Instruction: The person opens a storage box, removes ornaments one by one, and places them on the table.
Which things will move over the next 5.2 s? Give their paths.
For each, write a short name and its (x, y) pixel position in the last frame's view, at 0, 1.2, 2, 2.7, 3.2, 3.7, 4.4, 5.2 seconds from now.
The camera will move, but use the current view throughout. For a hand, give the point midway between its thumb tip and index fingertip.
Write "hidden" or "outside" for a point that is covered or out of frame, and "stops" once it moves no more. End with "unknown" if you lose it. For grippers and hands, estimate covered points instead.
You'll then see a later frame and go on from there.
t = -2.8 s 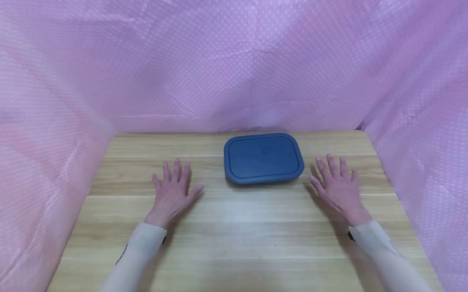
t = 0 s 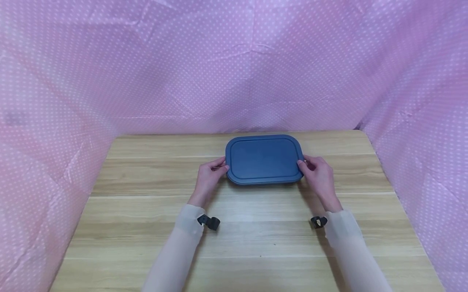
blue plastic box lid: (264, 159) (265, 159) (255, 163) (239, 170) (226, 173) (212, 176) (199, 179) (180, 182)
left hand: (225, 162) (225, 161) (210, 166) (194, 174) (180, 180) (166, 184) (150, 184) (132, 182)
right hand: (301, 159) (304, 159) (297, 165) (281, 173) (267, 176) (252, 178) (238, 182) (219, 185)

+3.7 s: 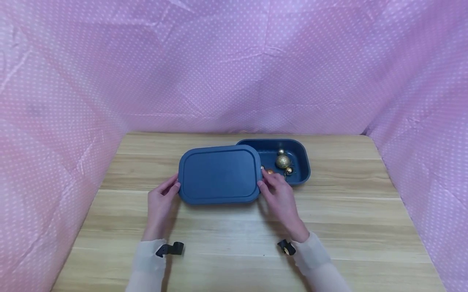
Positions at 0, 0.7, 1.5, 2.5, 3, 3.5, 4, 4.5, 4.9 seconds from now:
blue plastic box lid: (220, 174) (207, 176) (189, 178) (178, 181) stops
left hand: (175, 180) (160, 179) (142, 177) (138, 182) (136, 185) (142, 181) (181, 172) (217, 168) (236, 166)
right hand: (260, 177) (246, 180) (226, 183) (209, 189) (209, 189) (211, 187) (230, 189) (266, 179) (283, 163)

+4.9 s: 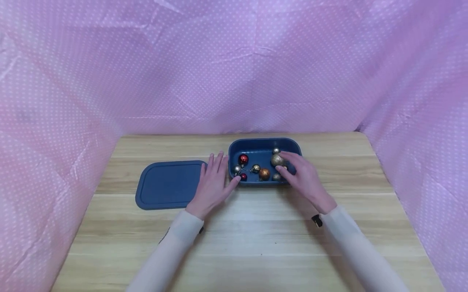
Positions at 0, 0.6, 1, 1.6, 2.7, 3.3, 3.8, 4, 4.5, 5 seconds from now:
large gold glitter ornament: (277, 161) (277, 161) (277, 161) (277, 160) (291, 159) (308, 167) (317, 175) (319, 178) (313, 188) (309, 193)
right hand: (277, 162) (278, 158) (277, 160) (276, 160) (293, 159) (310, 167) (321, 176) (322, 180) (316, 189) (311, 192)

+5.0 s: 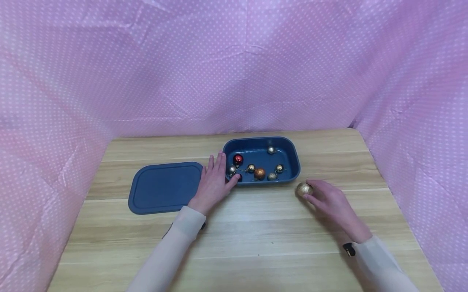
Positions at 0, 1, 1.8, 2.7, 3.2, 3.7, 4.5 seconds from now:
right hand: (306, 191) (308, 187) (291, 174) (263, 166) (258, 167) (255, 170) (257, 170)

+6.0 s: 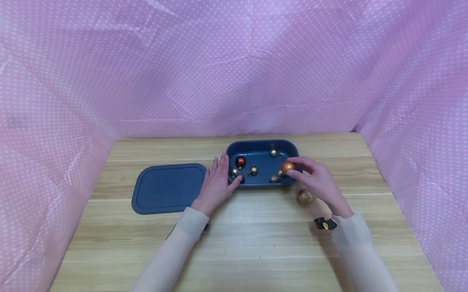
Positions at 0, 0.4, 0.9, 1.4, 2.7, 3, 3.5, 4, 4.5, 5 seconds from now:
orange glitter ornament: (287, 168) (300, 169) (319, 173) (330, 175) (324, 193) stops
right hand: (287, 167) (301, 168) (321, 173) (332, 176) (325, 193) (324, 194) (326, 192) (326, 181) (307, 176) (284, 171)

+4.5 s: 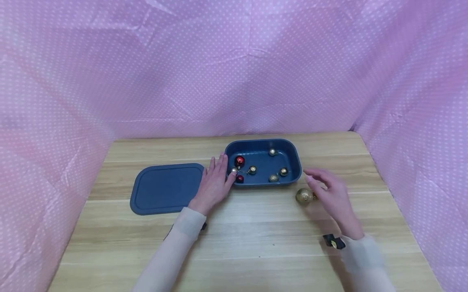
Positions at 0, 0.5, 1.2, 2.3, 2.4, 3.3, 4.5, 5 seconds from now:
small shiny gold ornament: (252, 170) (252, 170) (252, 170) (252, 170) (252, 170) (252, 168) (271, 166) (284, 167)
right hand: (306, 175) (283, 170) (260, 165) (250, 166) (250, 166) (249, 167) (270, 167) (284, 169)

